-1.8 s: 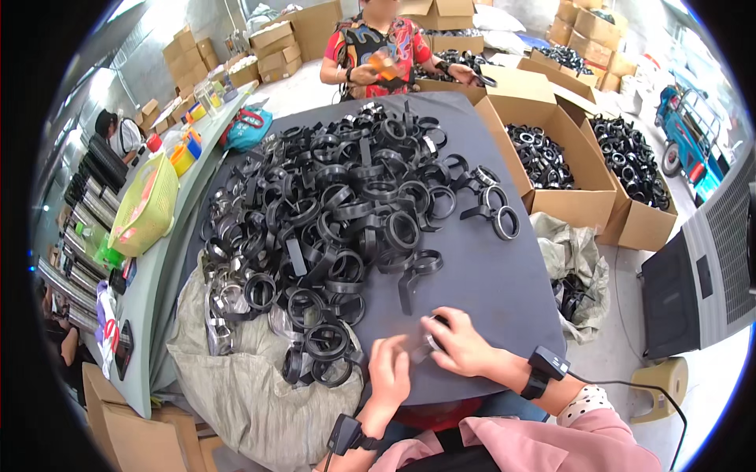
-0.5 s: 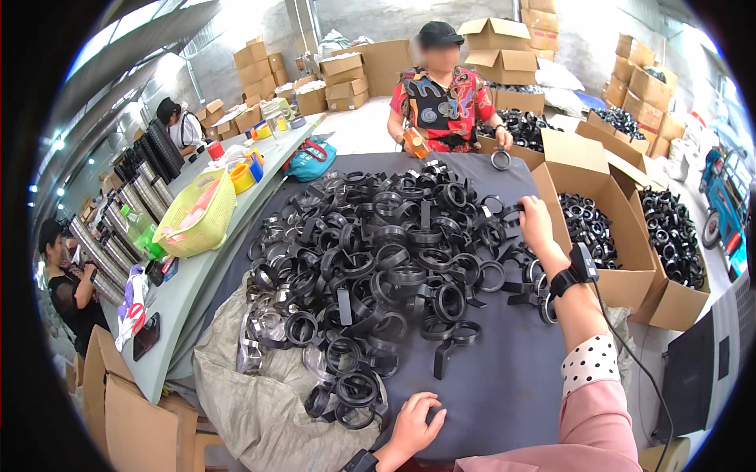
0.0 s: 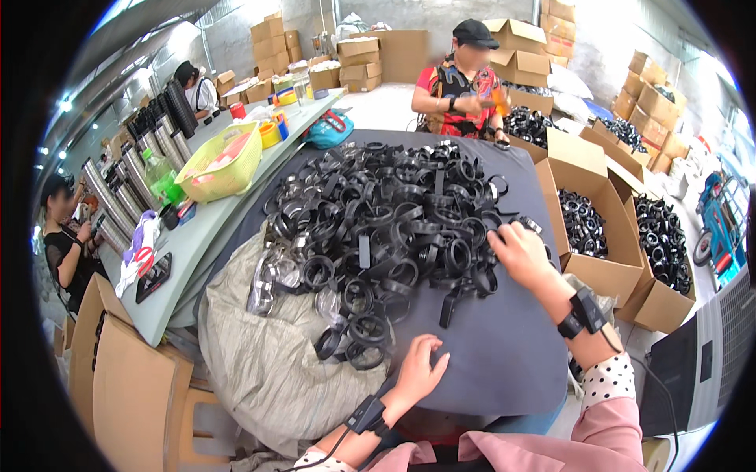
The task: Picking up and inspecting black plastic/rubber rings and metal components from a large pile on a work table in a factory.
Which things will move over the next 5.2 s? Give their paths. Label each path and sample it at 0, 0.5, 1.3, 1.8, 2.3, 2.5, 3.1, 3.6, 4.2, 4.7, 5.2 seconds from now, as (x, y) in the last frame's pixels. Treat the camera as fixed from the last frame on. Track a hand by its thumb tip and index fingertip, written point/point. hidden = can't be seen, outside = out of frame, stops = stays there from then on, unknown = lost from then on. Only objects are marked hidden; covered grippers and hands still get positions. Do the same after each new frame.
black plastic ring with handle: (496, 242) (500, 310) (459, 372) (441, 368) (441, 370) (437, 373) (449, 369) (451, 368) (450, 368) (447, 367) (442, 367)
silver metal band: hidden hidden hidden hidden (273, 316) (311, 295) (480, 348) (485, 365) (482, 358) (447, 365) (441, 367)
left hand: (447, 357)/(439, 343) (449, 366)/(437, 343) (446, 376)/(441, 351) (440, 380)/(435, 365) (445, 382)/(439, 367) (438, 383)/(435, 366) (426, 375)/(421, 368) (423, 374)/(422, 368) (422, 374)/(421, 369) (423, 375)/(422, 371) (428, 382)/(425, 377)
right hand: (503, 250)/(492, 235) (500, 322)/(504, 314) (480, 379)/(476, 373) (315, 308)/(312, 304) (313, 324)/(312, 312) (371, 314)/(360, 304) (483, 373)/(495, 363) (471, 378)/(484, 348) (480, 371)/(479, 340) (440, 390)/(442, 348) (436, 393)/(434, 355)

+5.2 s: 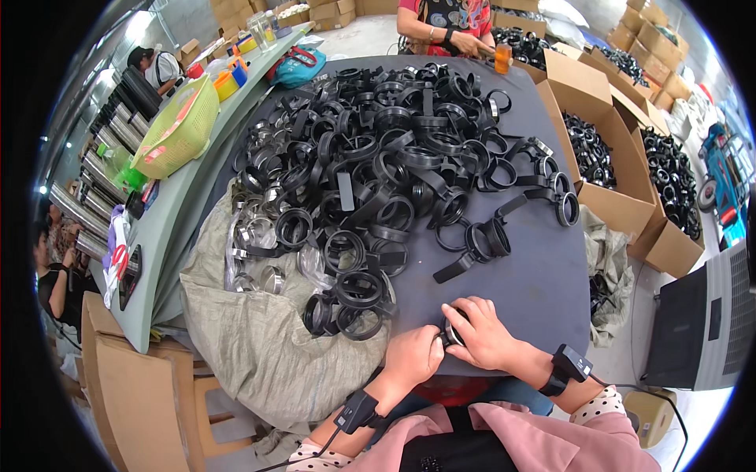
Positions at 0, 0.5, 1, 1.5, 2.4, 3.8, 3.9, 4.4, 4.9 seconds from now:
black plastic ring with handle: (456, 329) (457, 331) (550, 236) (562, 228) stops
silver metal band: (455, 330) (456, 332) (553, 236) (565, 229) stops
black plastic ring with handle: (478, 243) (478, 243) (479, 241) (448, 302) hidden (463, 326) stops
silver metal band: hidden hidden hidden hidden hidden (488, 259) (489, 260) (545, 272) (558, 293)
left hand: (440, 341)/(436, 333) (439, 337)/(435, 326) (461, 270)/(449, 247) (430, 331)/(419, 321) (460, 327)/(454, 328) (438, 326)/(426, 339) (437, 327)/(425, 340) (433, 328)/(422, 341) (430, 328)/(420, 341)
right hand: (449, 351)/(444, 308) (445, 347)/(444, 306) (532, 242)/(548, 211) (490, 260)/(486, 240) (299, 277)/(294, 277) (499, 237)/(492, 247) (505, 238)/(496, 249) (550, 270)/(545, 266) (558, 310)/(560, 276)

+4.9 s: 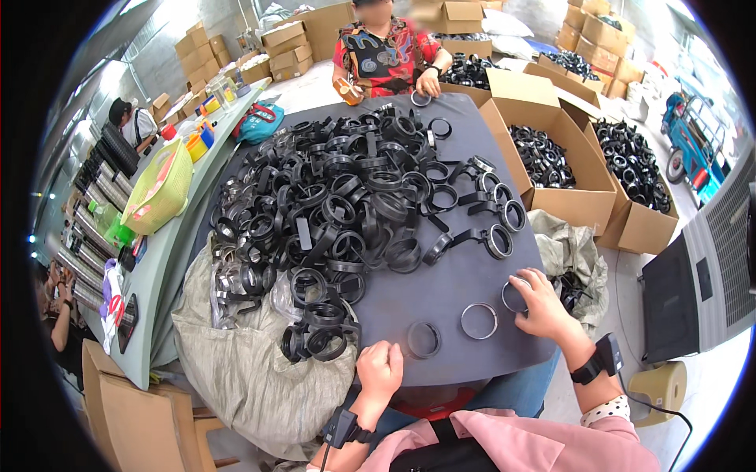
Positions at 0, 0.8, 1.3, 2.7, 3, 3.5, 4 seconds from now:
black plastic ring with handle: (423, 340) (424, 337) (421, 336) (504, 252) stops
silver metal band: (516, 296) (432, 329) (420, 337) (506, 252) stops
black plastic ring with handle: (438, 248) (438, 248) (438, 248) (439, 237) (441, 233) (419, 325) (401, 303)
left hand: (396, 346)/(390, 359) (396, 344)/(393, 355) (398, 343)/(396, 356) (431, 256)/(419, 242) (428, 240)/(416, 228) (435, 310)/(428, 304) (398, 324)/(379, 304)
right hand: (520, 311)/(516, 280) (434, 353)/(420, 312) (422, 358)/(410, 321) (489, 301)/(498, 278) (488, 313)/(492, 305) (465, 331)/(468, 319) (466, 339)/(459, 306)

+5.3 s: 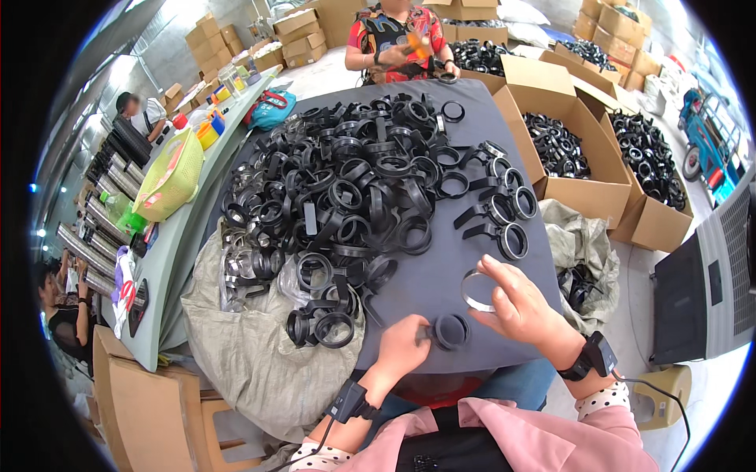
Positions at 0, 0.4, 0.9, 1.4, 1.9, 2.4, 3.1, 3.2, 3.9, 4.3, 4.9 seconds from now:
silver metal band: (480, 290) (483, 289) (457, 323) (442, 330) (453, 324) (502, 230) (514, 243) stops
black plastic ring with handle: (450, 332) (448, 323) (448, 324) (440, 331) (450, 325) (500, 231) (512, 243) stops
black plastic ring with handle: (454, 185) (454, 185) (454, 185) (454, 185) (454, 185) (454, 185) (466, 158) (464, 157) (433, 335) stops
left hand: (424, 336)/(423, 323) (422, 334)/(421, 321) (423, 334)/(422, 325) (425, 334)/(424, 329) (424, 331)/(421, 311) (429, 329)/(421, 306) (431, 324)/(426, 306) (432, 324)/(425, 304) (429, 359)/(420, 341) (435, 349)/(422, 336) (430, 345)/(417, 335)
right hand: (475, 310)/(485, 288) (470, 316)/(490, 246) (451, 348)/(454, 299) (442, 351)/(435, 306) (453, 342)/(452, 300) (490, 230)/(492, 202) (476, 154)/(471, 151) (476, 156)/(470, 154) (265, 264)/(262, 259) (275, 261)/(260, 247) (277, 253)/(268, 249)

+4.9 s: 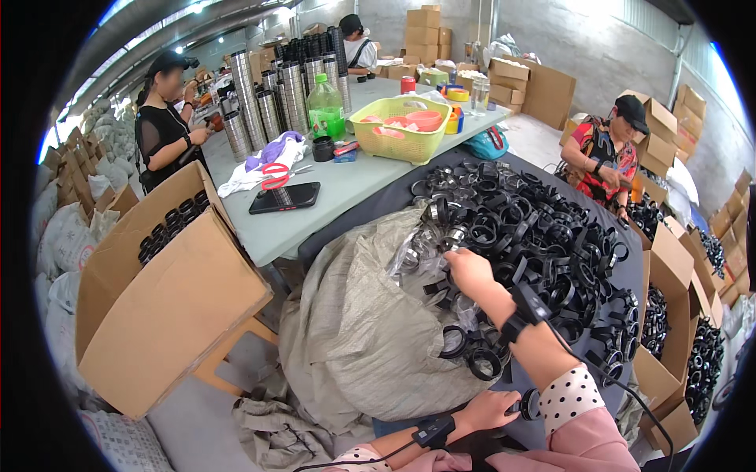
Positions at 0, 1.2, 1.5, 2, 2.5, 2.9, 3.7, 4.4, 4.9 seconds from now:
silver metal band: (449, 250) (564, 405) (556, 403) (568, 402) (545, 393) (536, 394) (541, 394) (535, 403) (539, 407)
left hand: (518, 413)/(515, 400) (506, 402)/(504, 390) (512, 400)/(512, 386) (510, 401)/(511, 388) (514, 403)/(512, 392) (515, 408)/(512, 396) (515, 402)/(513, 391) (518, 412)/(516, 399) (519, 412)/(516, 399)
right hand: (455, 266)/(449, 257) (560, 425)/(574, 398) (543, 419)/(563, 393) (549, 413)/(576, 384) (528, 407)/(550, 376) (520, 411)/(539, 379) (527, 414)/(554, 380) (522, 415)/(532, 395) (531, 418)/(550, 386)

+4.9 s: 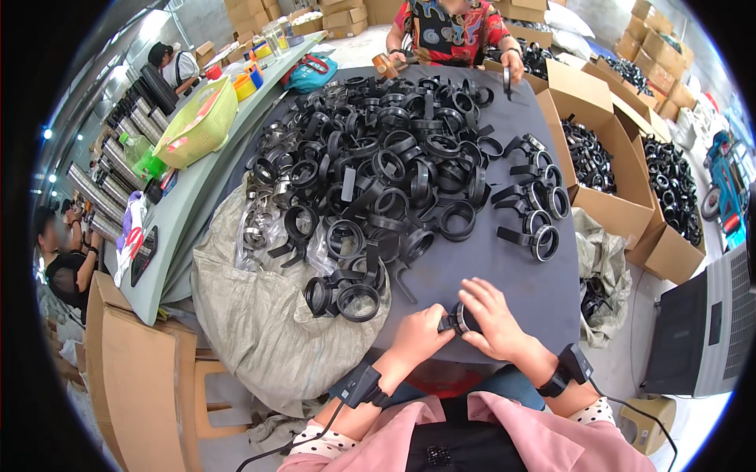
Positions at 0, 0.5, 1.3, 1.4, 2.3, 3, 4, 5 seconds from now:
black plastic ring with handle: (465, 319) (463, 330) (527, 298) (542, 277) hidden (540, 249) stops
silver metal band: (467, 317) (491, 310) (529, 298) (544, 277) hidden (542, 248) stops
black plastic ring with handle: (457, 221) (457, 221) (457, 221) (457, 221) (459, 212) (453, 207) (401, 210) (292, 294)
black plastic ring with handle: hidden hidden hidden hidden (494, 196) (469, 206) (478, 252) (341, 292)
left hand: (454, 328)/(442, 316) (457, 339)/(448, 322) (471, 325)/(463, 293) (470, 306)/(465, 278) (462, 229)/(455, 222) (450, 217)/(435, 214) (391, 207)/(394, 215) (288, 296)/(286, 275)
right hand: (465, 333)/(464, 291) (441, 306)/(457, 319) (515, 317)/(527, 276) (530, 294)/(543, 259) (491, 200)/(493, 162) (457, 217)/(461, 188) (475, 247)/(484, 218) (361, 313)/(338, 292)

